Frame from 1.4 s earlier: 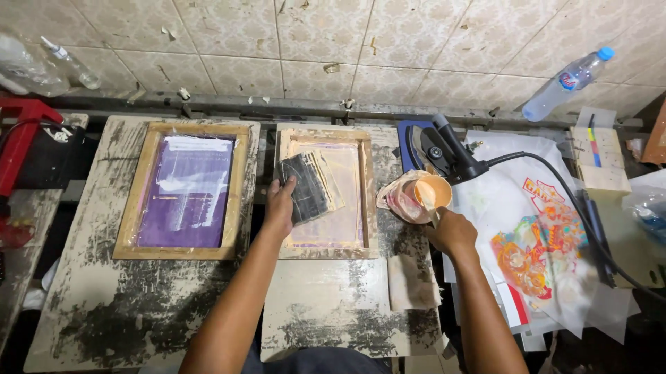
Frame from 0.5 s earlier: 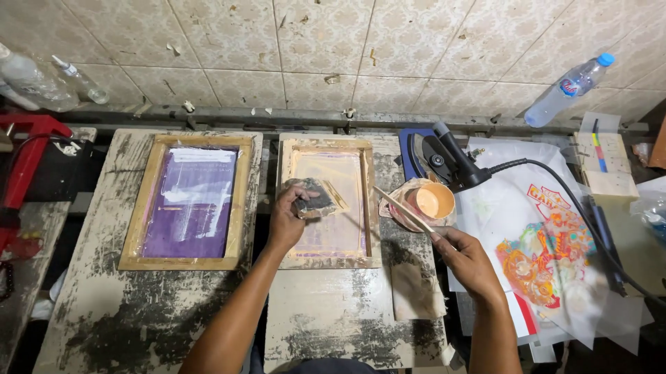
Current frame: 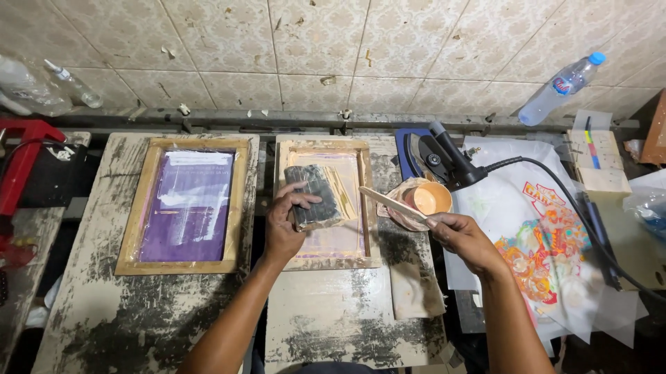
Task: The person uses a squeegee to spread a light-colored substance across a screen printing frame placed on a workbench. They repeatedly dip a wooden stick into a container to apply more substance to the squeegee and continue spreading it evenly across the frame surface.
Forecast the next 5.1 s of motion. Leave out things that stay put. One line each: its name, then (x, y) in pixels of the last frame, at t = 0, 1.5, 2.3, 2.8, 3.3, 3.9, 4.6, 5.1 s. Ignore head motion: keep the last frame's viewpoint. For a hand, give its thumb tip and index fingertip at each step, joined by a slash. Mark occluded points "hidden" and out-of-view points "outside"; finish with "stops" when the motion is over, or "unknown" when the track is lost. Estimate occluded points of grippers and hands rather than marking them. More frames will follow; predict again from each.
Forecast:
black ink-stained squeegee: (318, 195) (321, 190) (332, 198) (326, 208) (299, 189) (291, 187) (286, 189) (301, 198)
flat wooden stick: (399, 207) (396, 220) (396, 206) (386, 178) (358, 187) (332, 199) (356, 211) (382, 200)
left hand: (321, 212)/(302, 213) (317, 203)/(303, 209) (332, 228)/(308, 222) (324, 237)/(306, 235) (299, 219)/(279, 209) (289, 214)/(269, 206) (289, 202)/(264, 201) (279, 187)/(272, 189)
right hand: (431, 223)/(421, 225) (432, 226)/(421, 221) (432, 214)/(424, 209) (425, 185)/(415, 181) (371, 198)/(374, 192) (345, 224)/(338, 208) (365, 243)/(365, 228) (405, 231)/(399, 218)

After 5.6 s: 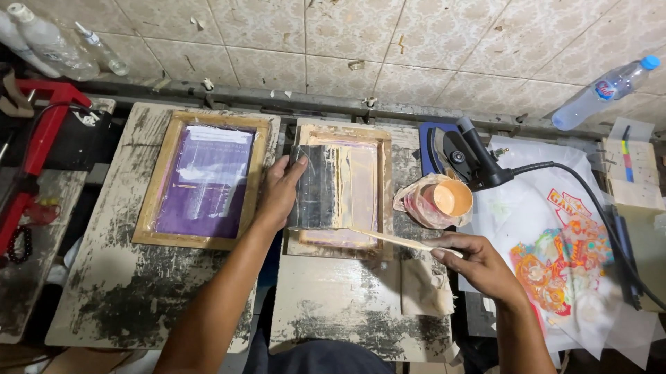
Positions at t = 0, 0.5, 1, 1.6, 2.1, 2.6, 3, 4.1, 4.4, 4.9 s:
black ink-stained squeegee: (321, 187) (323, 187) (323, 188) (323, 191) (329, 203) (323, 216) (317, 226) (293, 215) (293, 211) (318, 221)
flat wooden stick: (398, 240) (401, 240) (398, 240) (395, 239) (399, 222) (401, 204) (396, 180) (336, 190) (353, 199) (392, 187)
left hand: (298, 160)/(299, 162) (302, 159)/(302, 159) (302, 161)/(302, 160) (306, 162)/(301, 159) (309, 172)/(309, 162) (305, 185)/(306, 173) (300, 195)/(302, 186) (274, 189)/(278, 183) (271, 188)/(275, 182) (298, 200)/(303, 201)
right hand: (432, 250)/(420, 243) (429, 249)/(417, 241) (430, 250)/(419, 243) (428, 250)/(417, 240) (434, 235)/(425, 227) (433, 216)/(425, 207) (425, 193)/(420, 183) (357, 218)/(348, 205) (374, 238)/(368, 218) (410, 217)/(406, 217)

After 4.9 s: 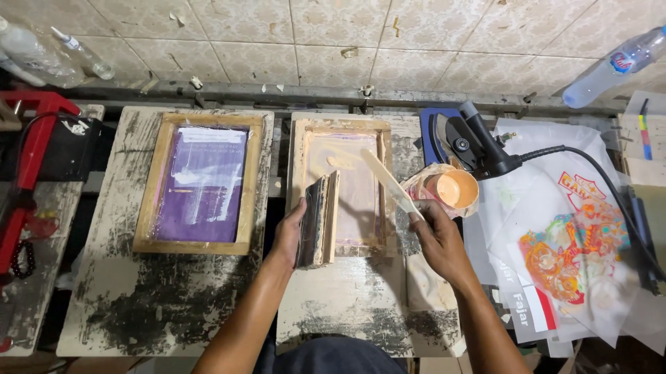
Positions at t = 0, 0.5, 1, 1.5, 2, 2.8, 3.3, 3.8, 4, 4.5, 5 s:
black ink-stained squeegee: (318, 220) (325, 219) (322, 220) (320, 218) (328, 222) (327, 225) (321, 219) (299, 217) (296, 224) (293, 225) (300, 226)
flat wooden stick: (391, 185) (375, 183) (372, 196) (370, 237) (398, 189) (380, 200) (364, 257) (377, 190) (369, 178) (359, 186) (459, 194)
left hand: (296, 200)/(302, 199) (306, 199)/(310, 198) (306, 197)/(310, 196) (302, 201)/(308, 203) (323, 201)/(332, 208) (325, 201)/(328, 214) (314, 198)/(322, 211) (288, 199)/(294, 206) (283, 206)/(290, 206) (282, 201)/(292, 208) (275, 205)/(278, 203)
right hand: (412, 216)/(407, 216) (402, 205)/(399, 209) (404, 216)/(394, 206) (400, 252)/(386, 238) (425, 216)/(416, 204) (409, 223)/(400, 211) (401, 277)/(386, 261) (390, 234)/(390, 214) (379, 220)/(379, 196) (366, 228)/(366, 206) (455, 235)/(462, 217)

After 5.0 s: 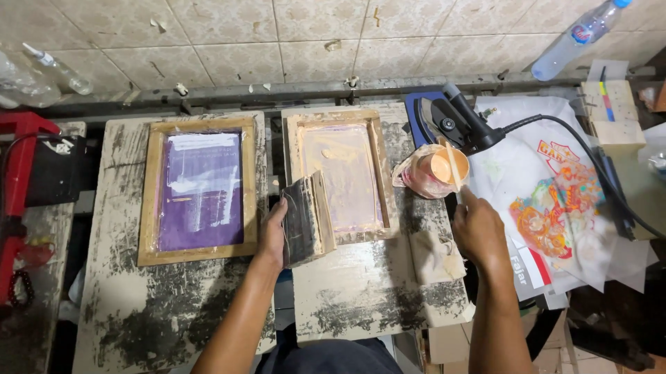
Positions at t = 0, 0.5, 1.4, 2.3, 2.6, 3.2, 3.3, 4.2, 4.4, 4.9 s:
black ink-stained squeegee: (307, 219) (325, 218) (370, 138) (317, 143) (323, 158) (328, 157) (327, 155) (335, 179) (330, 151) (334, 139)
left hand: (281, 202)/(281, 200) (317, 196)/(291, 192) (315, 205)/(302, 190) (315, 206)/(299, 188) (313, 203)/(300, 187) (306, 200)/(298, 188) stops
right hand: (460, 207)/(462, 190) (405, 188)/(425, 174) (374, 158)/(376, 159) (335, 158)/(334, 154) (349, 162)/(346, 160) (349, 157)/(349, 157) (345, 155)/(343, 155) (358, 186)/(356, 180) (347, 154)/(343, 150) (355, 144)/(352, 139)

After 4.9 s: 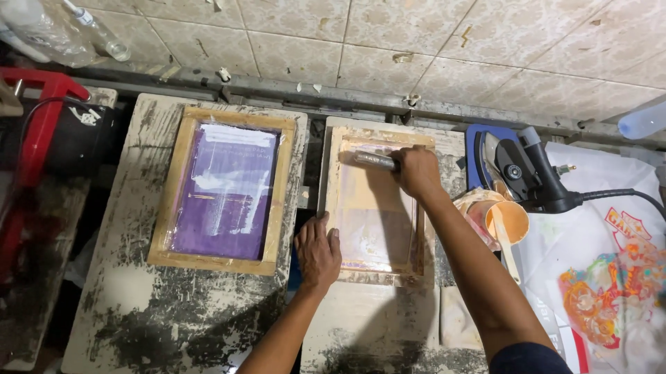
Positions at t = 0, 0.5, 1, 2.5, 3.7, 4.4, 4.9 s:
black ink-stained squeegee: (376, 161) (376, 201) (377, 187) (371, 174) (370, 169) (365, 199) (368, 161)
right hand: (398, 172)/(395, 166) (396, 213)/(398, 208) (397, 200)/(398, 193) (394, 183)/(395, 181) (393, 177)/(394, 174) (382, 207)/(382, 204) (389, 168)/(389, 165)

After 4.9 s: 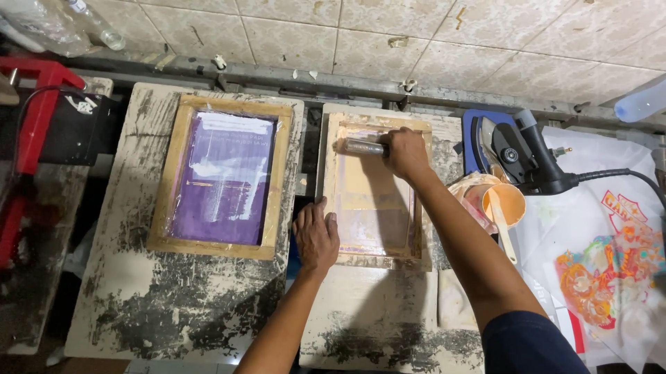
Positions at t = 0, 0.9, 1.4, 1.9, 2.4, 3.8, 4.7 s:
black ink-stained squeegee: (365, 149) (371, 203) (366, 179) (364, 165) (370, 140) (364, 151) (372, 205)
right hand: (386, 155)/(386, 152) (390, 210)/(391, 206) (389, 186)/(388, 184) (379, 171)/(377, 168) (390, 150)/(390, 145) (388, 158)/(387, 155) (391, 211)/(386, 204)

